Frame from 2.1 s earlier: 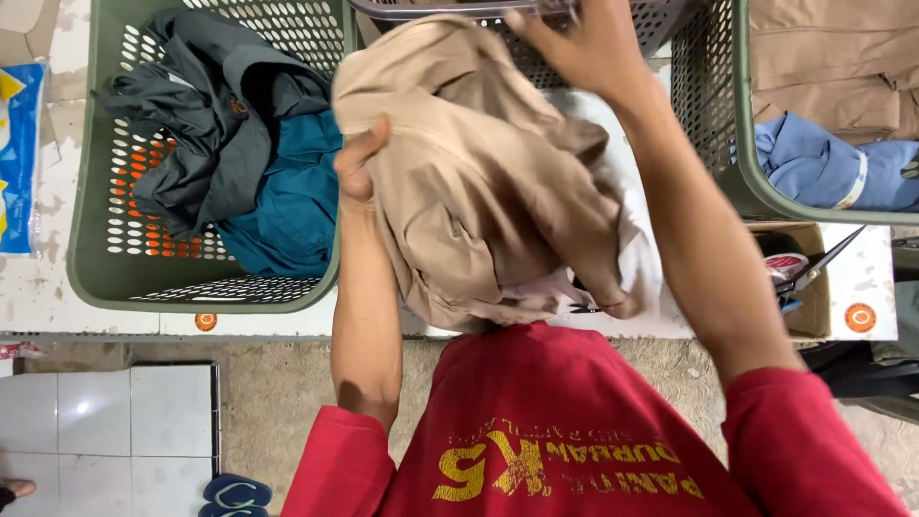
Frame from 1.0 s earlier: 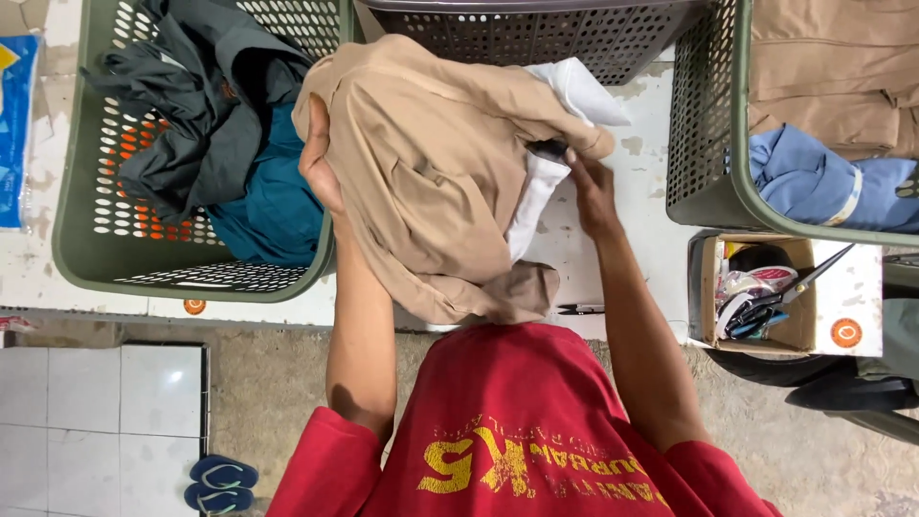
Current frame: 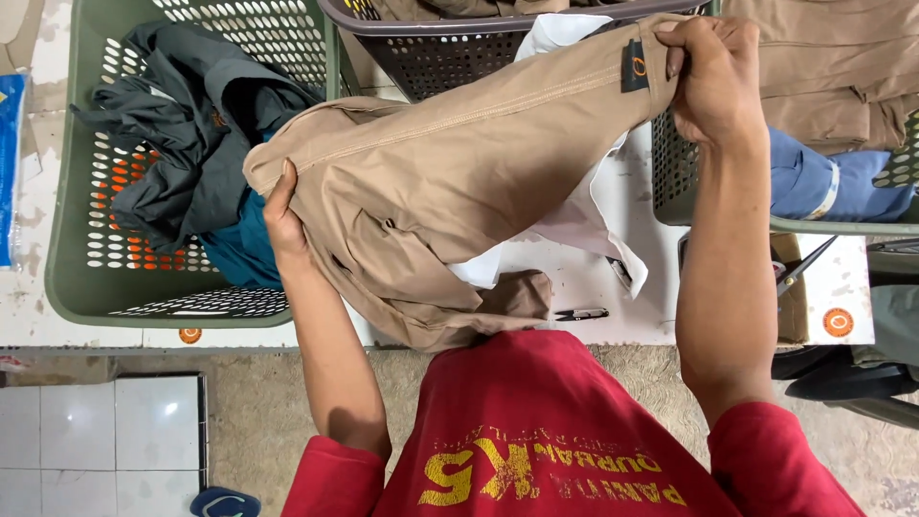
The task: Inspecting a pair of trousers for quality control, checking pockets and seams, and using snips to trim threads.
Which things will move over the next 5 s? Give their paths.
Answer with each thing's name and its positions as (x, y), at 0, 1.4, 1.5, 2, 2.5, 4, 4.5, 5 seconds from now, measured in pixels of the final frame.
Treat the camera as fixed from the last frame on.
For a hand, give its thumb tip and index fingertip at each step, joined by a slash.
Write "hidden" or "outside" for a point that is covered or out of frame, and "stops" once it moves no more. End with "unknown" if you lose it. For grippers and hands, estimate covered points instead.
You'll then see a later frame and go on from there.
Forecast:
tan trousers with white pocket linings: (445, 194) (430, 181) (417, 181) (427, 177) (440, 170) (471, 197) (474, 201) (484, 186)
black thread snips: (620, 271) (620, 271) (620, 271) (620, 271) (620, 271) hidden hidden (560, 269)
left hand: (287, 163)/(305, 139) (313, 62)/(346, 63) (272, 53)/(297, 74) (214, 62)/(233, 15) (222, 71)/(245, 44) (442, 239)/(440, 281) (453, 264)/(438, 319) (486, 244)/(469, 296)
right hand: (664, 29)/(678, 68) (558, 183)/(541, 165) (555, 193)/(566, 186) (573, 134)/(630, 137) (587, 107)/(615, 123) (610, 280)/(627, 271) (645, 250)/(649, 256) (559, 277)/(578, 240)

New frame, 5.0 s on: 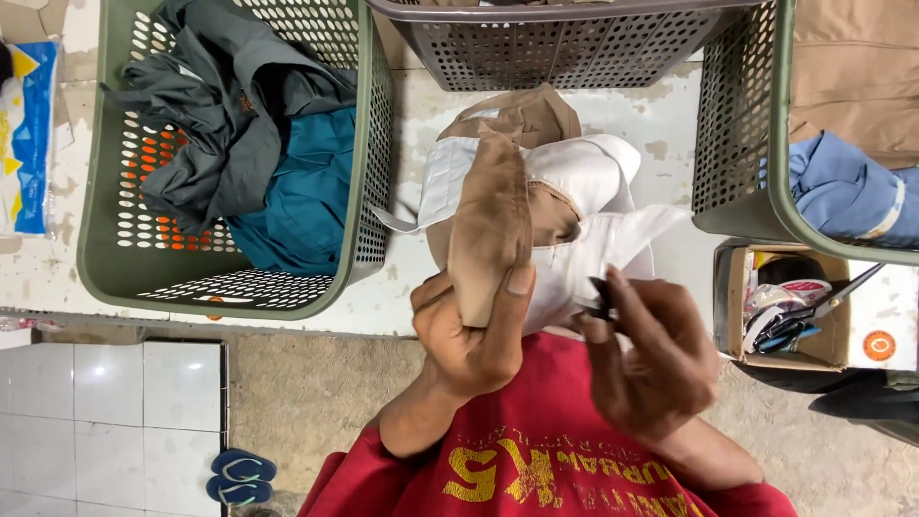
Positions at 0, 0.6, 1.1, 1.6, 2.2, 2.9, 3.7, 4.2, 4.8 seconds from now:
black thread snips: (600, 299) (578, 269) (574, 271) (581, 272) (574, 269) (574, 272) (575, 275) (580, 276) (636, 295)
left hand: (523, 273)/(502, 325) (534, 279)/(533, 297) (538, 283)/(527, 310) (533, 285)/(510, 286) (538, 282)/(534, 291) (541, 284)/(537, 289) (538, 286)/(536, 295) (538, 287)/(540, 293) (537, 267)/(504, 305)
right hand: (599, 309)/(624, 272) (578, 293)/(594, 266) (578, 285)/(583, 265) (581, 290)/(589, 264) (582, 294)/(591, 263) (581, 294)/(591, 264) (582, 298)/(592, 270) (588, 297)/(597, 267) (564, 268)/(579, 249)

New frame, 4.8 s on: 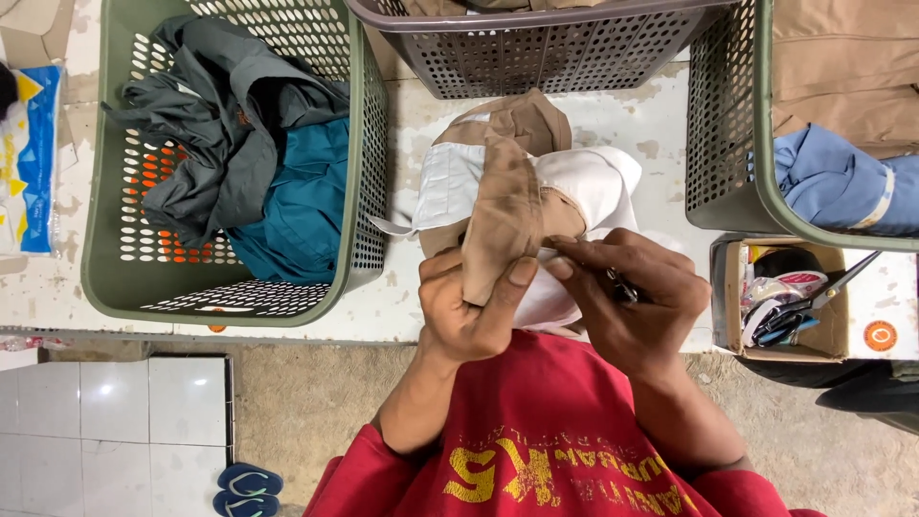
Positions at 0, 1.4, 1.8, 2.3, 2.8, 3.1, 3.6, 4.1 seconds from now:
tan trousers with white pocket linings: (520, 204) (480, 221) (493, 260) (503, 219) (510, 224) (493, 217) (619, 218) (576, 171)
black thread snips: (619, 284) (639, 267) (629, 281) (629, 281) (629, 281) hidden hidden hidden
left hand: (524, 262)/(495, 300) (402, 128)/(381, 186) (532, 242)/(452, 247) (463, 251)/(406, 212) (454, 227)/(455, 228) (543, 256)/(535, 271) (774, 472)/(799, 388) (574, 203)/(518, 152)
right hand: (551, 262)/(564, 243) (632, 266)/(647, 269) (595, 218)/(576, 158) (507, 296)/(508, 298) (511, 257)/(512, 262) (525, 188)/(521, 172) (558, 142)/(557, 130) (658, 182)/(660, 171)

